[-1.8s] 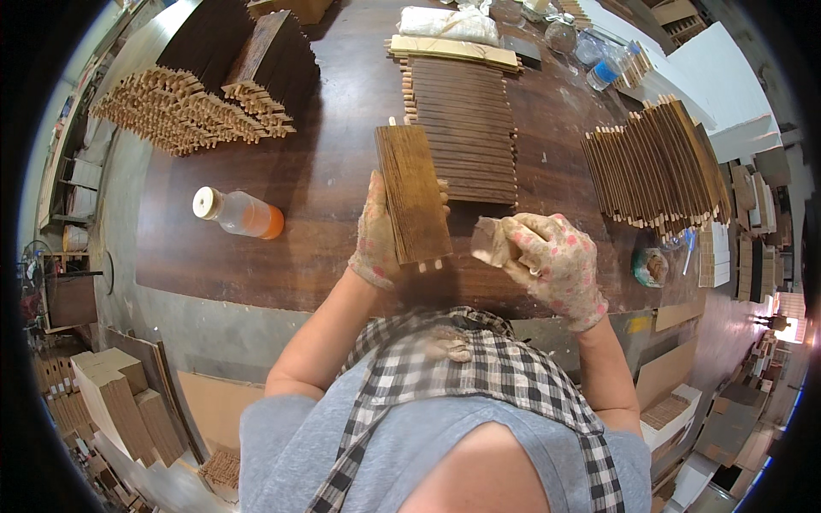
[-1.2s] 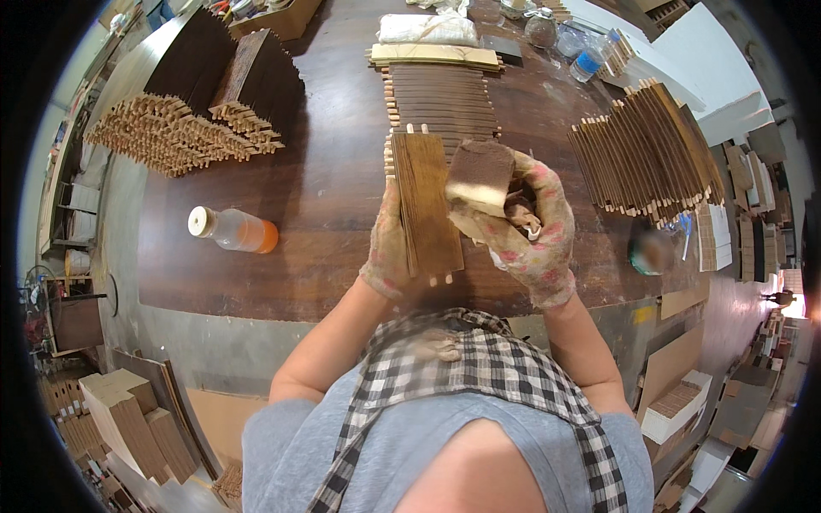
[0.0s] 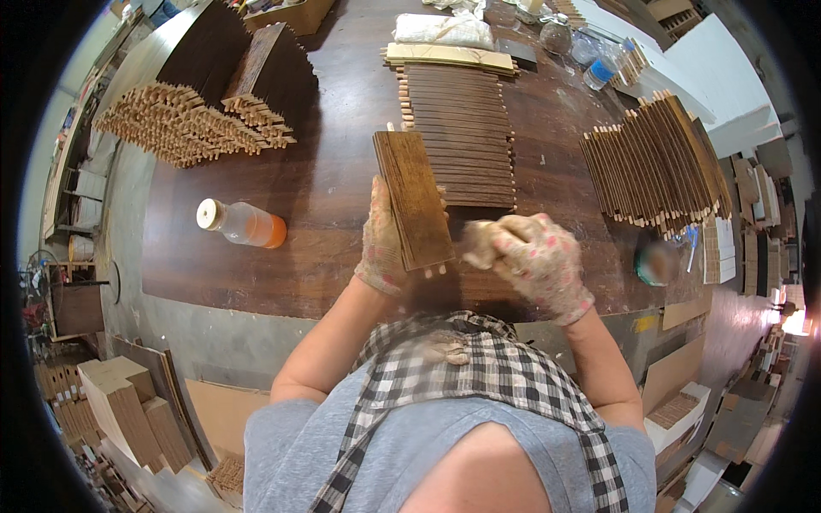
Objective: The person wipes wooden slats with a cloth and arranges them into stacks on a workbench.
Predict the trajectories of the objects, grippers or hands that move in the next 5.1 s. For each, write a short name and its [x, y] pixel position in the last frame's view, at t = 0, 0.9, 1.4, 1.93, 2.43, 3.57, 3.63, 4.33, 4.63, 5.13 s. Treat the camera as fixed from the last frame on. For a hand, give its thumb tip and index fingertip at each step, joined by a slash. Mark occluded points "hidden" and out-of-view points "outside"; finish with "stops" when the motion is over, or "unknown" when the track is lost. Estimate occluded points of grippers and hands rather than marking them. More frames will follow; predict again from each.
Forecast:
bunch of dark wooden slats with dowels: [414, 200] [436, 199] [468, 230] [426, 201] [419, 193] [442, 231] [445, 230] [442, 235] [456, 226] [451, 215]
crumpled cloth with sanding pad: [488, 245] [538, 188] [522, 117] [536, 214] [445, 258] [526, 197] [525, 194] [545, 177] [434, 203] [417, 203]
left hand: [375, 177]/[429, 179] [403, 172]/[449, 181] [440, 197]/[488, 214] [403, 181]/[441, 184] [380, 171]/[427, 164] [405, 207]/[455, 209] [412, 212]/[456, 209] [412, 212]/[456, 208] [432, 218]/[470, 213] [412, 206]/[455, 201]
right hand: [495, 256]/[496, 236] [584, 197]/[557, 158] [505, 117]/[533, 100] [538, 211]/[537, 173] [462, 272]/[450, 233] [528, 200]/[539, 167] [523, 197]/[532, 168] [525, 166]/[544, 148] [425, 211]/[446, 172] [412, 214]/[439, 168]

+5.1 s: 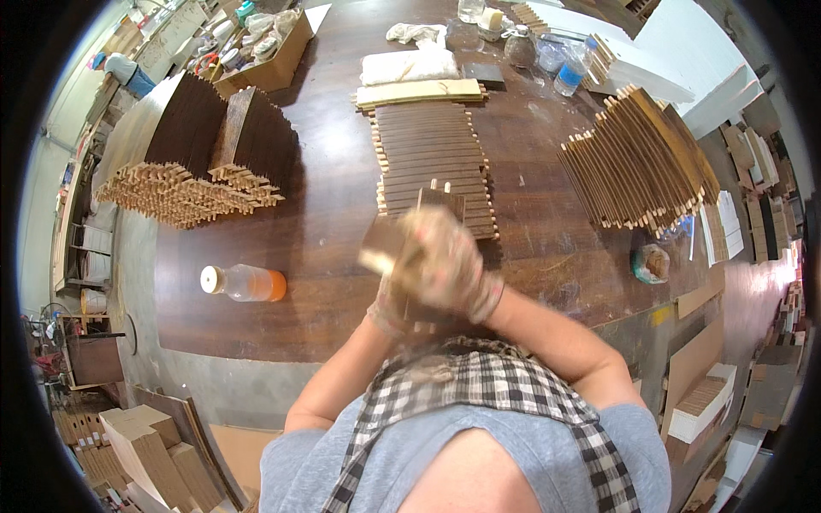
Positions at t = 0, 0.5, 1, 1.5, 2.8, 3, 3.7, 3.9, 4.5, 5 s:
bunch of dark wooden slats with dowels: [434, 254] [425, 239] [437, 289] [440, 292] [437, 279] [424, 264] [338, 267] [332, 265] [226, 109] [232, 128]
crumpled cloth with sanding pad: [393, 253] [390, 289] [497, 238] [490, 244] [503, 173] [425, 233] [455, 279] [456, 279] [469, 278] [469, 278]
left hand: [396, 251]/[436, 240] [383, 233]/[428, 235] [434, 285]/[440, 257] [438, 285]/[441, 266] [408, 261]/[453, 262] [390, 242]/[438, 240] [357, 275]/[318, 251] [347, 275]/[315, 249] [244, 125]/[227, 98] [245, 138]/[231, 115]
right hand: [391, 262]/[408, 218] [393, 298]/[400, 246] [504, 224]/[511, 201] [495, 225]/[500, 203] [480, 179]/[509, 145] [412, 254]/[436, 207] [451, 282]/[458, 245] [451, 282]/[458, 247] [467, 279]/[475, 249] [466, 277]/[474, 250]

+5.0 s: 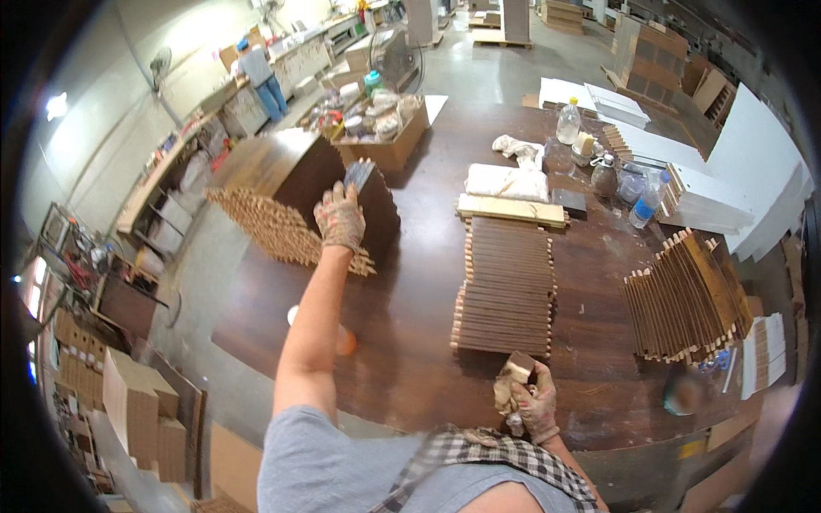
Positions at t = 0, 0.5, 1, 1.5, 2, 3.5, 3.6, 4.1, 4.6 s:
bunch of dark wooden slats with dowels: [502, 349] [502, 349] [502, 349] [502, 349] [502, 391] [568, 476] [569, 482] [552, 477] [540, 426]
crumpled cloth with sanding pad: [514, 385] [499, 391] [542, 396] [548, 379] [564, 402] [563, 482] [563, 479] [562, 458] [558, 415]
plastic bottle of orange liquid: [336, 336] [336, 336] [310, 325] stops
left hand: [359, 208]/[353, 184] [325, 339]/[277, 329] [329, 338]/[303, 326] [466, 362]/[445, 326] [462, 389]/[459, 364] [552, 433]/[559, 428] [555, 436]/[562, 433] [557, 411]/[568, 416] [494, 356]/[521, 367]
right hand: [512, 383]/[525, 362] [499, 386]/[507, 363] [558, 384]/[553, 366] [567, 364]/[565, 353] [582, 388]/[571, 376] [570, 486]/[573, 470] [582, 479]/[575, 469] [582, 455]/[571, 456] [573, 408]/[563, 402]

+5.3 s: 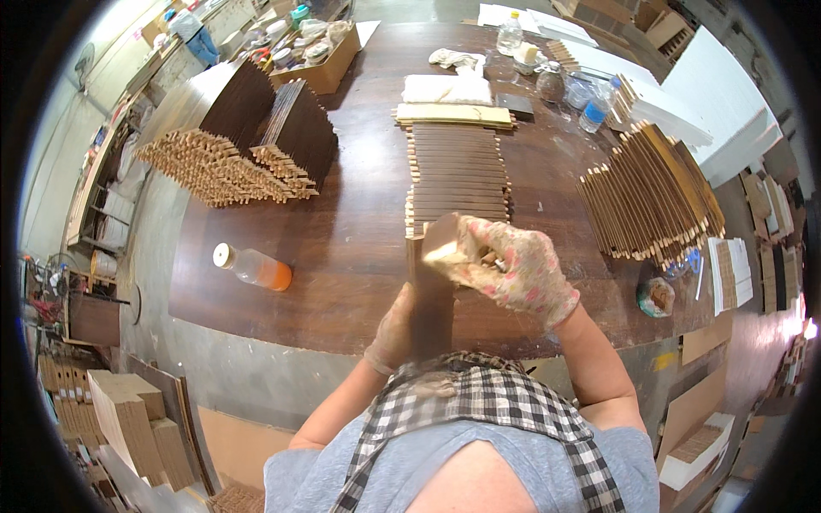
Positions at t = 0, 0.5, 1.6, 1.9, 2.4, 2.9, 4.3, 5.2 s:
bunch of dark wooden slats with dowels: [431, 301] [428, 300] [399, 260] [398, 255] [409, 252] [451, 281] [422, 255] [414, 244]
crumpled cloth with sanding pad: [454, 250] [464, 237] [453, 285] [449, 298] [487, 245] [496, 156] [469, 299] [432, 298]
left hand: [410, 282]/[438, 275] [435, 295]/[432, 261] [366, 238]/[411, 234] [368, 232]/[408, 230] [376, 231]/[422, 231] [420, 254]/[463, 258] [375, 232]/[415, 214] [385, 235]/[422, 228]
right hand: [465, 267]/[468, 222] [458, 250]/[477, 231] [457, 317]/[455, 287] [462, 310]/[457, 282] [482, 266]/[496, 225] [472, 170]/[492, 140] [487, 315]/[478, 274] [453, 311]/[448, 277]

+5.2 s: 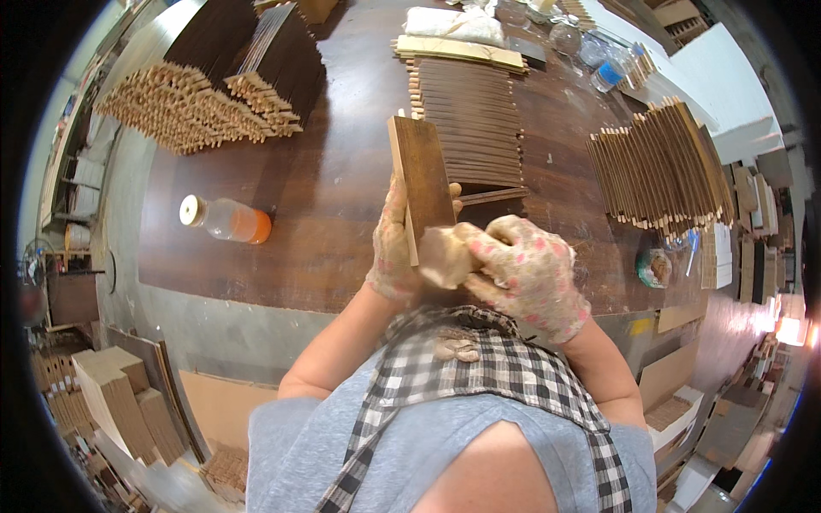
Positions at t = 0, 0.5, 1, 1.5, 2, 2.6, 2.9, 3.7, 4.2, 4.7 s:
bunch of dark wooden slats with dowels: [422, 190] [438, 200] [454, 216] [456, 237] [494, 233] [530, 253] [536, 283] [540, 309] [536, 303] [549, 281]
crumpled cloth with sanding pad: [449, 256] [500, 208] [528, 171] [503, 175] [486, 193] [575, 252] [620, 290] [632, 308] [628, 325] [605, 309]
left hand: [390, 178]/[432, 172] [400, 181]/[451, 181] [421, 201]/[462, 201] [440, 212]/[458, 195] [484, 239]/[497, 220] [540, 231]/[551, 249] [562, 257]/[570, 270] [560, 287]/[557, 304] [560, 291]/[558, 302] [571, 268]/[571, 279]
right hand: [473, 272]/[470, 233] [506, 227]/[523, 187] [538, 193]/[548, 154] [523, 194]/[531, 159] [493, 208]/[543, 166] [552, 246]/[612, 258] [599, 274]/[638, 285] [623, 303]/[655, 316] [612, 314]/[656, 338] [582, 320]/[626, 312]

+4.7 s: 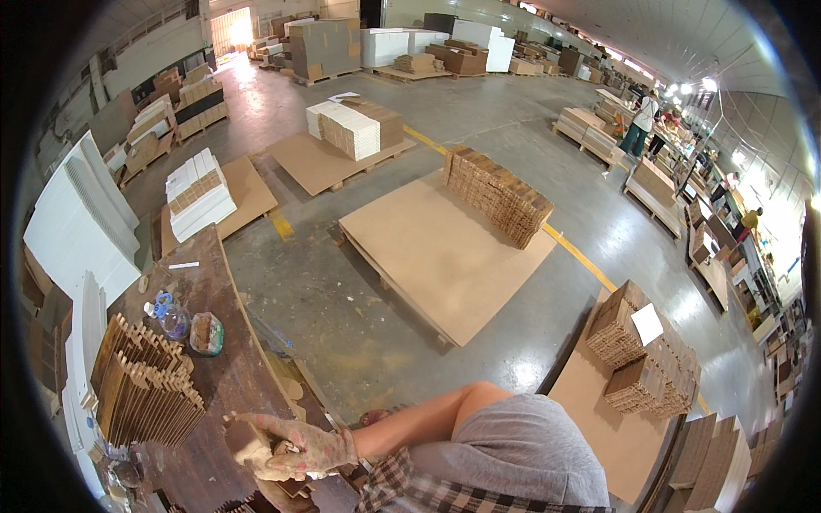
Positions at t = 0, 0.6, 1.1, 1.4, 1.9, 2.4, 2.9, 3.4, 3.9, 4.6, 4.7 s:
bunch of dark wooden slats with dowels: [280, 462] [311, 445] [308, 434] [290, 442] [268, 503] outside outside outside outside hidden hidden
crumpled cloth with sanding pad: [254, 449] [267, 430] [250, 343] [273, 477] [272, 435] [250, 496] outside outside outside outside [288, 512]
left hand: [258, 459]/[265, 438] [286, 441]/[297, 421] [284, 437]/[303, 416] [270, 440]/[284, 421] outside/[250, 494] outside outside outside outside unknown
right hand: [275, 468]/[242, 415] [276, 447]/[259, 412] [252, 363]/[252, 341] [282, 489]/[271, 466] [261, 429]/[240, 419] [241, 495]/[230, 494] outside outside outside outside/[276, 511] outside/[273, 510]

